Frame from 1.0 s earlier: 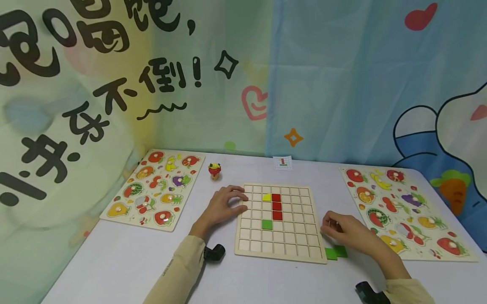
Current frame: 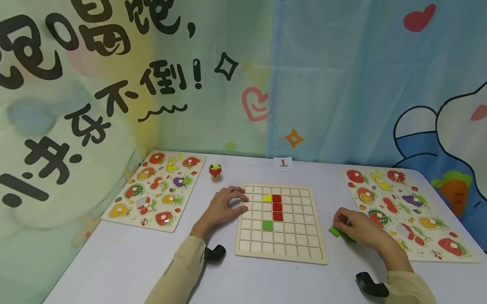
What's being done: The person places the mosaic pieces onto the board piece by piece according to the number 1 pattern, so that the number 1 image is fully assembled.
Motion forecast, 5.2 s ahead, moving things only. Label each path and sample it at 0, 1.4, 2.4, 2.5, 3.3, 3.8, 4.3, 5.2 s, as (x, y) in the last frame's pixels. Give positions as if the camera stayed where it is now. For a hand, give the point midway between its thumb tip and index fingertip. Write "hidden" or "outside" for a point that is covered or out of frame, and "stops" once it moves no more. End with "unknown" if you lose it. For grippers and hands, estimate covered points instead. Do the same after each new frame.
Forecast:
green square mosaic tile: (334, 231) (323, 220) (307, 221) (304, 221) (290, 223) (281, 225) stops
right hand: (336, 222) (324, 218) (307, 220) (305, 220) (291, 223) (282, 224) (280, 225) (292, 220)

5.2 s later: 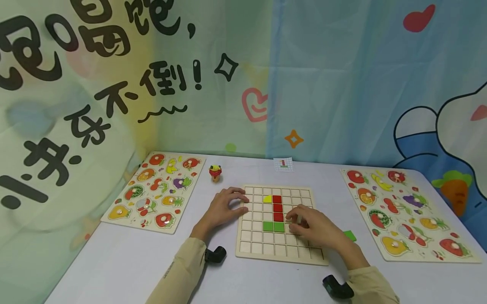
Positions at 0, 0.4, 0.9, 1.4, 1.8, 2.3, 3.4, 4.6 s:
green square mosaic tile: (349, 236) (349, 236) (349, 236) (348, 236) (348, 232) (340, 225) (316, 219) (298, 224)
right hand: (292, 221) (311, 218) (335, 224) (346, 229) (347, 229) (339, 225) (317, 215) (299, 222)

